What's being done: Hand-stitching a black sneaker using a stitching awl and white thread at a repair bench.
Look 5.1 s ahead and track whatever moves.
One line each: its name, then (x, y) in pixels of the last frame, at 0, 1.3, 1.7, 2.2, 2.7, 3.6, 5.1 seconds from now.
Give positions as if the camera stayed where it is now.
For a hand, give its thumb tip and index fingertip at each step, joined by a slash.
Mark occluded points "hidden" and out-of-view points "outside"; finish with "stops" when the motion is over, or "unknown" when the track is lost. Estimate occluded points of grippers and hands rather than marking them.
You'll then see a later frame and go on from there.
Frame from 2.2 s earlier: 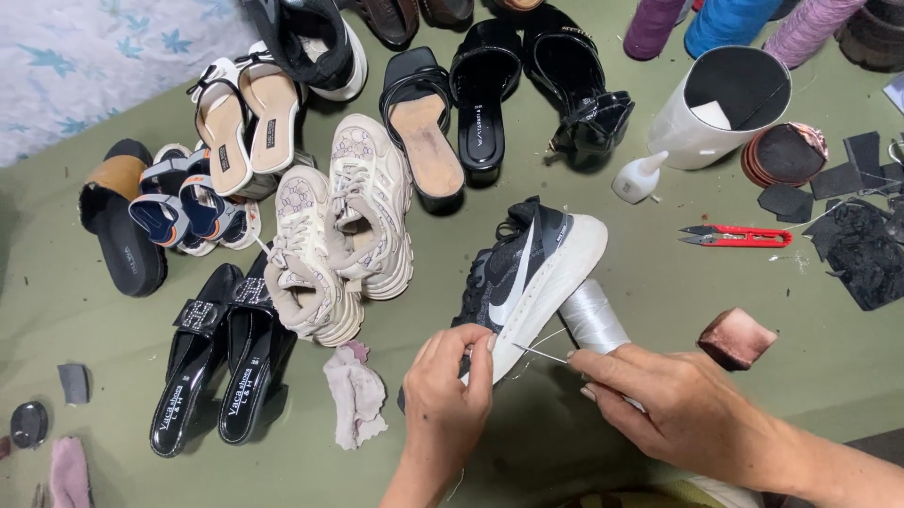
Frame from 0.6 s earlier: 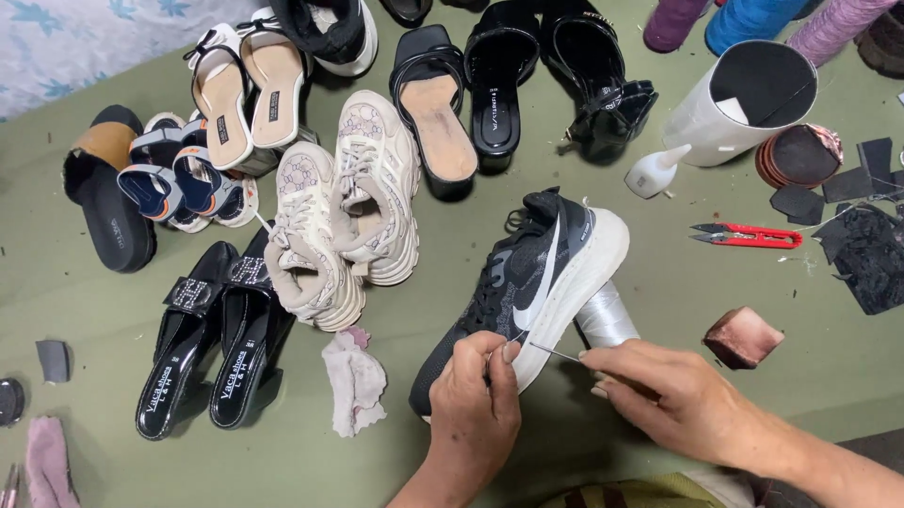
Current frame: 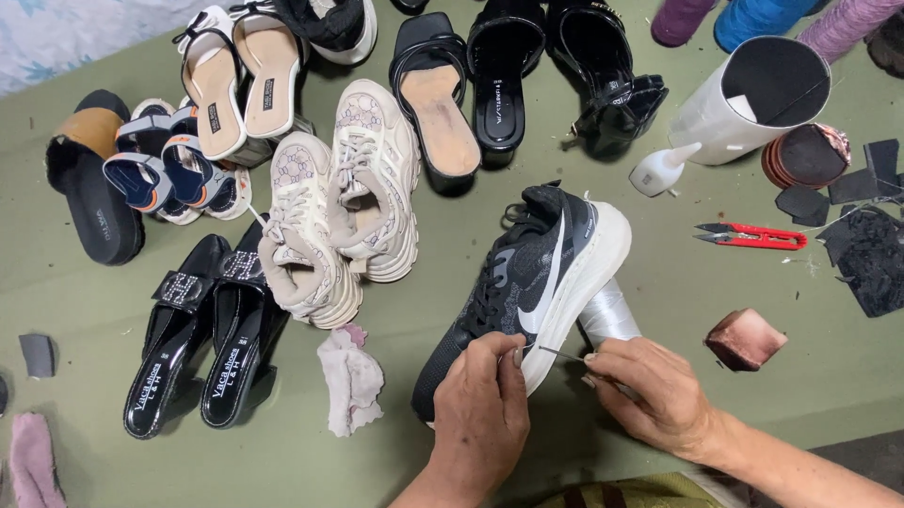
wooden-handled stitching awl: (610, 370) (607, 367) (607, 370) (603, 367) (601, 366) (596, 366) (588, 356)
right hand: (599, 381)/(593, 362) (611, 385)/(589, 357) (604, 390)/(584, 365) (605, 376)/(585, 358) (591, 379)/(581, 356) (590, 379)/(578, 352) (581, 366)/(567, 347)

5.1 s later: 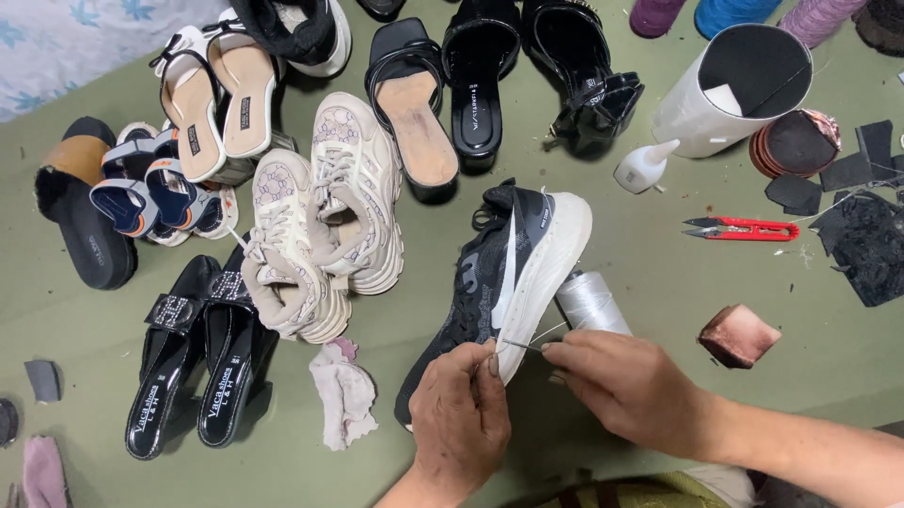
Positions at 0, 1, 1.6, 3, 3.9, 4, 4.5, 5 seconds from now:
wooden-handled stitching awl: (571, 363) (571, 382) (569, 369) (545, 379) (547, 388) (553, 385) (563, 391) (565, 394)
white thread strand: (547, 330) (537, 357) (521, 360) (495, 348) (495, 348) (495, 348) (501, 351) (509, 346)
left hand: (486, 367)/(482, 349) (456, 353)/(464, 343) (453, 355)/(468, 334) (529, 379)/(495, 363) (531, 377)/(494, 353) (506, 377)/(496, 346) (487, 342)/(489, 345) (483, 341)/(489, 339)
right hand: (564, 372)/(549, 354) (574, 374)/(543, 350) (576, 357)/(564, 346) (588, 374)/(568, 350) (578, 384)/(567, 346) (576, 385)/(568, 347) (566, 381)/(562, 343) (564, 379)/(559, 344)

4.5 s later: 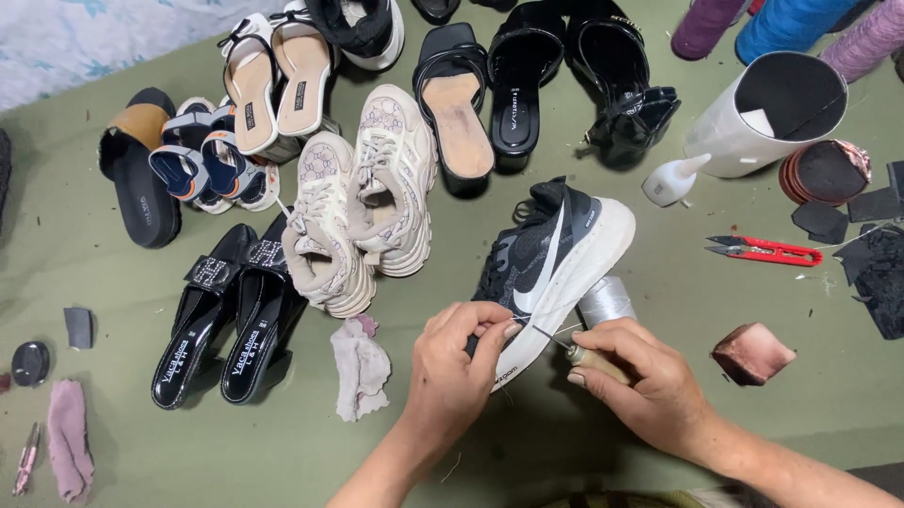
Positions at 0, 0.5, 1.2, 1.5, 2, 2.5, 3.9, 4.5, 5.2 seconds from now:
black sneaker with white sole: (542, 279) (540, 279) (536, 281) (535, 280) (531, 280) (527, 279) stops
wooden-handled stitching awl: (585, 358) (586, 359) (575, 371) stops
white thread strand: (528, 320) (534, 322) (524, 327) (516, 322) (523, 325) (510, 325) (510, 319) (504, 315) (498, 317)
right hand: (578, 376)/(578, 340) (576, 374)/(575, 340) (562, 332)/(545, 305) (554, 320)/(535, 314) (578, 304)/(556, 303) (527, 321)/(527, 321) (542, 322)/(522, 308) (562, 315)/(546, 322) (533, 318)/(537, 320)

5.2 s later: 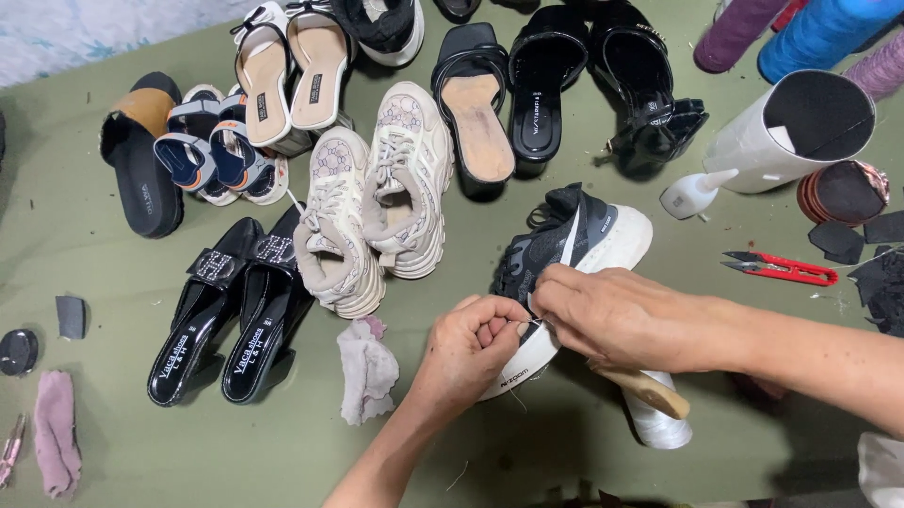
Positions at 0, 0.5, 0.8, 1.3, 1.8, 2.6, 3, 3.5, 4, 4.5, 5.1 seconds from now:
black sneaker with white sole: (545, 282) (546, 287) (559, 308) (569, 319) (567, 311) (579, 301) (570, 291) (579, 295) (593, 306) (581, 305) (571, 302)
wooden-handled stitching awl: (616, 373) (616, 373) (616, 373) (616, 373) (616, 373) (726, 486) (739, 455) (741, 452) (708, 412) (686, 421) (696, 411)
white thread strand: (533, 320) (546, 311) (561, 322) (555, 324) (525, 304) (549, 320) (543, 317) (544, 319) (544, 333) (550, 334) (585, 353)
left hand: (519, 328)/(529, 329) (516, 329)/(528, 328) (538, 341)/(547, 330) (542, 331)/(545, 321) (537, 332)/(554, 325) (539, 320)/(550, 309) (525, 308)/(535, 299) (528, 324)/(520, 272) (613, 425)/(545, 356) (586, 400)/(542, 373) (575, 399)/(533, 369)
right hand: (555, 322)/(560, 325) (566, 296)/(567, 306) (558, 292)/(566, 303) (542, 292)/(540, 304) (595, 316)/(588, 303) (589, 381)/(604, 423) (592, 373)/(607, 409) (603, 375)/(620, 413) (601, 369)/(588, 374) (592, 356)/(598, 364) (627, 367)/(620, 339)

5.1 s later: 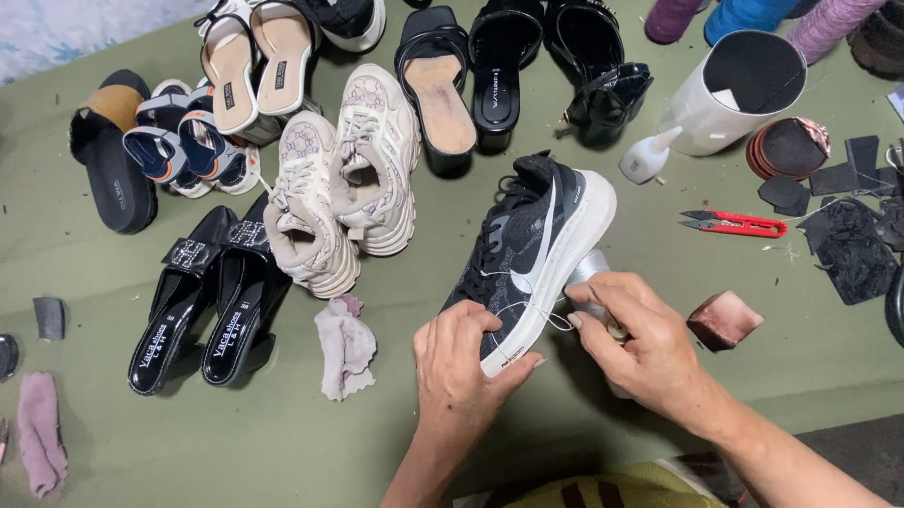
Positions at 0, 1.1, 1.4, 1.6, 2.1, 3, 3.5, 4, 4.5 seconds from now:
black sneaker with white sole: (527, 262) (530, 258) (527, 257) (522, 256) (523, 255) (532, 255) (532, 264) (547, 265) (543, 265)
wooden-handled stitching awl: (607, 322) (616, 343) (608, 339) (626, 352) (717, 279) (597, 175) (657, 212) (622, 326) (614, 324)
white thread strand: (542, 310) (550, 314) (544, 310) (553, 319) (598, 285) (526, 235) stops
left hand: (535, 355)/(493, 328) (536, 348)/(511, 325) (534, 345)/(509, 324) (528, 339)/(503, 323) (524, 346)/(502, 327) (529, 282)/(530, 279) (526, 272)/(522, 272) stops
right hand: (581, 320)/(574, 294) (577, 347)/(579, 336) (586, 318)/(574, 322) (601, 332)/(561, 292) (663, 276)/(654, 279) (533, 170)/(536, 168) (620, 211)/(605, 153) (596, 327)/(574, 313) (588, 325)/(560, 301)

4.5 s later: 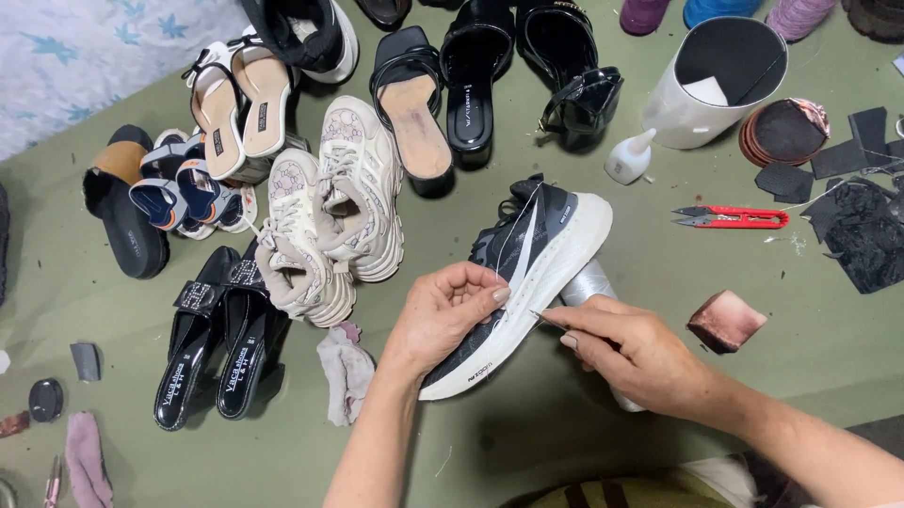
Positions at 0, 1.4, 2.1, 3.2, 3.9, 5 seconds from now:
wooden-handled stitching awl: (596, 339) (606, 357) (610, 351) (592, 341) (580, 341) (583, 342)
left hand: (506, 294)/(504, 293) (499, 299)/(496, 288) (500, 296)/(501, 290) (494, 313)/(499, 313) (485, 313)/(490, 312) (511, 349)/(497, 343)
right hand: (572, 339)/(543, 317) (559, 332)/(563, 352) (542, 325)/(548, 344) (586, 362)/(576, 335) (568, 357)/(559, 332) (579, 353)/(565, 331)

